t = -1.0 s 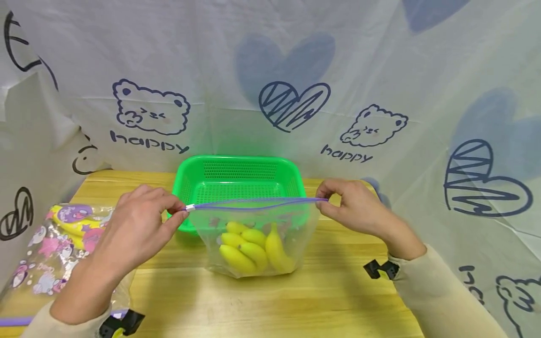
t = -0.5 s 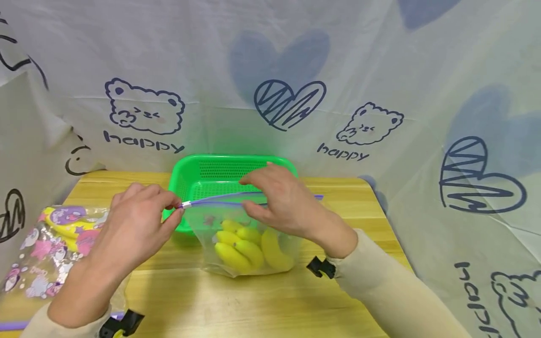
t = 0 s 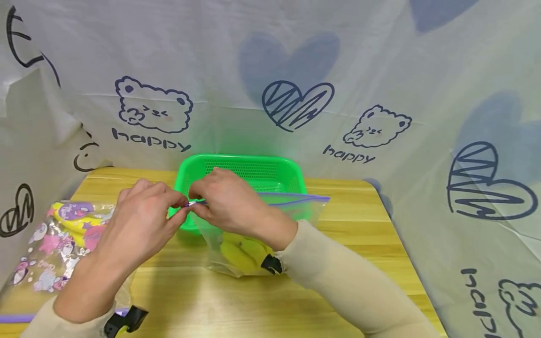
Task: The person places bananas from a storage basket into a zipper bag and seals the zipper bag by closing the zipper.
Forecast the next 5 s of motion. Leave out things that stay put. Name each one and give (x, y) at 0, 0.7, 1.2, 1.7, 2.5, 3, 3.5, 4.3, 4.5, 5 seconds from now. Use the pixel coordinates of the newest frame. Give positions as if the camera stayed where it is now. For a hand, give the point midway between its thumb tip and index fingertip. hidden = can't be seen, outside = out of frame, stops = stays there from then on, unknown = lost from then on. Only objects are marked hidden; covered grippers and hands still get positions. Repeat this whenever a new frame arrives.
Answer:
clear zipper bag of small bananas: (250, 246) (251, 245) (254, 246) (254, 246) (252, 242) (248, 241) (245, 241) (244, 248) (240, 259) (243, 289)
left hand: (190, 209) (186, 213) (197, 212) (195, 213) (188, 214) (183, 213) (180, 213) (175, 224) (172, 242) (174, 295)
right hand: (194, 203) (212, 208) (220, 207) (222, 208) (246, 206) (270, 202) (288, 202) (304, 215) (303, 231) (274, 275)

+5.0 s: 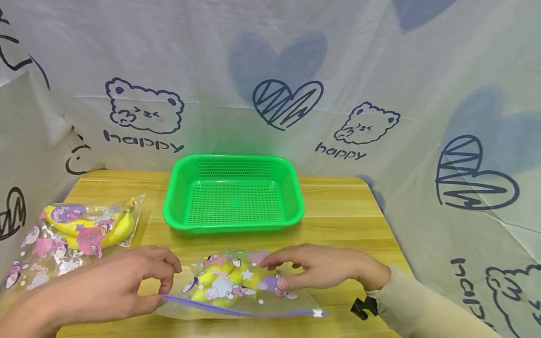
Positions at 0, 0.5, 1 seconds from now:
clear zipper bag of small bananas: (237, 284) (230, 288) (224, 285)
left hand: (168, 292) (175, 307) (210, 277)
right hand: (267, 270) (248, 280) (240, 274)

